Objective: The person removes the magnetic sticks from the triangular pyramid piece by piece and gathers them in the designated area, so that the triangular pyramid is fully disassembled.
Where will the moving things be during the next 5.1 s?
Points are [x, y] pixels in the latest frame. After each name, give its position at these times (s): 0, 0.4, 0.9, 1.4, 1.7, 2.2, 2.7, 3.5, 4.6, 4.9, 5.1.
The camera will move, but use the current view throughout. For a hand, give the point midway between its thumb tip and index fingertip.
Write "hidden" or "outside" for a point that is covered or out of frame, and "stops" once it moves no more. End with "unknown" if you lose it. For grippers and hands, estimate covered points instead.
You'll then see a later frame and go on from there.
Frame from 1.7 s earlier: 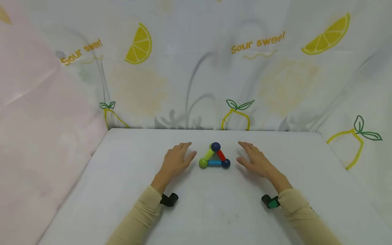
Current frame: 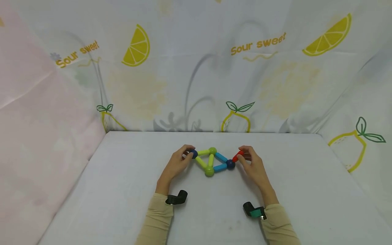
dark blue magnetic ball: [194, 154] [192, 162] [192, 164] [192, 165] [192, 166] [193, 170] [192, 169] [196, 141] stops
green magnetic ball: [209, 171] [211, 174] [212, 175] [212, 176] [212, 176] [212, 176] [213, 175] [217, 174] [215, 179] stops
lime green magnetic stick: [201, 163] [201, 168] [202, 170] [202, 170] [202, 172] [204, 174] [203, 173] [204, 175] stops
lime green magnetic stick: [203, 152] [201, 157] [201, 159] [200, 160] [200, 158] [204, 159] stops
light blue magnetic stick: [220, 167] [221, 168] [221, 169] hidden hidden hidden [229, 169] hidden [224, 175] stops
red magnetic stick: [238, 156] [241, 161] [240, 164] [245, 167] stops
left hand: [190, 151] [190, 161] [190, 165] [190, 165] [190, 166] [191, 171] [191, 169] [193, 140] [207, 180] stops
right hand: [236, 153] [241, 160] [238, 159] [196, 160] [195, 159] [198, 162] [198, 175] [206, 175] [209, 179] stops

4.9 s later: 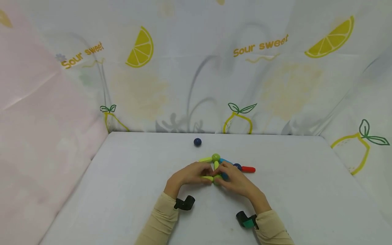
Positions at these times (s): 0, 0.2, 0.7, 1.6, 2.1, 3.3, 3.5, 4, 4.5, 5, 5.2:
green magnetic ball: [216, 157] [216, 157] [216, 157] [216, 157] [216, 159] [215, 162] [215, 163] [215, 164] [214, 167] [215, 167] [211, 167]
green magnetic ball: [217, 180] [217, 179] [217, 179] [219, 180] [219, 181] [222, 184] [222, 185] [223, 187] [224, 190] [224, 190] [228, 186]
lime green magnetic stick: [207, 178] [208, 177] [197, 169] [178, 154] stops
lime green magnetic stick: [206, 160] [206, 160] [206, 160] [206, 160] [206, 162] [186, 158] [178, 157] stops
lime green magnetic stick: [216, 165] [216, 166] [217, 166] [217, 168] [217, 171] [218, 173] [219, 174] [219, 175] stops
light blue magnetic stick: [225, 176] [225, 176] [226, 176] [227, 177] hidden hidden [228, 180] [229, 181] [229, 184] [228, 183] [233, 181]
left hand: [208, 181] [208, 180] [198, 172] [179, 154] [184, 152] [186, 159] [177, 158] [175, 159] [191, 157] [215, 166] [211, 167]
right hand: [211, 180] [210, 180] [213, 179] [213, 182] [212, 168] [214, 160] [216, 163] [217, 166] [217, 169] [217, 167] [222, 166]

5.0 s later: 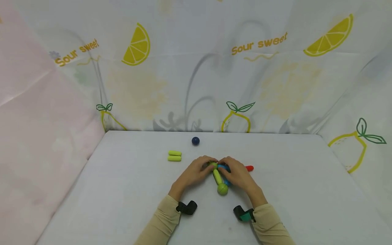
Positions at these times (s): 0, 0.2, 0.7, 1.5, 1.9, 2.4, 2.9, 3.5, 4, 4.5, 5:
green magnetic ball: [213, 166] [210, 167] [208, 168] [206, 158] [207, 147] [203, 140] stops
green magnetic ball: [222, 189] [226, 186] [227, 186] [225, 182] [224, 181] [224, 184] [224, 182] [220, 179] [221, 179] [222, 179] [218, 179]
lime green magnetic stick: [217, 177] [217, 176] [217, 177] [213, 179] [213, 179] [214, 179] [214, 178] [211, 180] [185, 170] [174, 163] [174, 162]
light blue magnetic stick: [223, 167] [229, 164] [228, 165] [229, 165] [229, 165] [229, 165] [229, 165] [229, 162] [230, 163] [229, 162] [227, 162]
light blue magnetic stick: [227, 182] [232, 180] hidden hidden hidden [230, 179] [230, 179] [228, 177] [227, 178] [232, 174] [228, 174]
red magnetic stick: [249, 168] [254, 169] [254, 169] [252, 169] [252, 169] [252, 169] [252, 169] [251, 170] [253, 171] [257, 172] [254, 174]
left hand: [213, 165] [210, 166] [207, 170] [204, 157] [206, 148] [202, 141] [204, 144] [207, 183] [184, 171] [172, 164] [202, 169]
right hand: [216, 167] [221, 165] [217, 165] [207, 180] [209, 180] [215, 183] [215, 184] [212, 181] [213, 180] [223, 176] [219, 178]

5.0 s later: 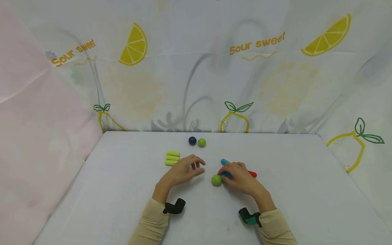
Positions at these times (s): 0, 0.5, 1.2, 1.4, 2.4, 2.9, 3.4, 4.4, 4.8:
green magnetic ball: [216, 180] [214, 178] [214, 148] [211, 143] stops
light blue magnetic stick: [225, 163] [226, 163] [224, 165] [223, 165] [218, 173] [211, 174] [187, 169] [173, 168] [171, 168]
light blue magnetic stick: [227, 175] [225, 175] [226, 175] [226, 177] [224, 185] [227, 180] [229, 176] stops
red magnetic stick: [252, 174] [252, 175] [251, 174] [250, 174] [229, 165] [220, 161] [212, 168] [211, 171] [211, 172]
left hand: [200, 169] [215, 179] [213, 151] [210, 145] [215, 173] [207, 175] [184, 171] [173, 165] [209, 172]
right hand: [217, 178] [217, 177] [216, 179] [216, 180] [223, 171] [217, 175] [219, 177] [219, 172] [218, 176]

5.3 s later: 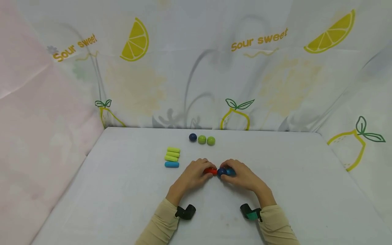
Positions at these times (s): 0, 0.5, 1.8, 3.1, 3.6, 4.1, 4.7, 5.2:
dark blue magnetic ball: [222, 173] [223, 173] [223, 173] [198, 153] [183, 140] [183, 137] stops
light blue magnetic stick: [231, 172] [231, 174] [232, 173] [231, 177] [230, 176] [230, 172] [227, 170] [221, 168]
red magnetic stick: [211, 171] [206, 176] [168, 167] stops
left hand: [211, 172] [206, 178] [168, 168] [195, 153] [180, 140] [181, 136] [190, 144] [215, 172]
right hand: [217, 173] [218, 173] [219, 174] [224, 178] [223, 178] [224, 175] [226, 169] [222, 170]

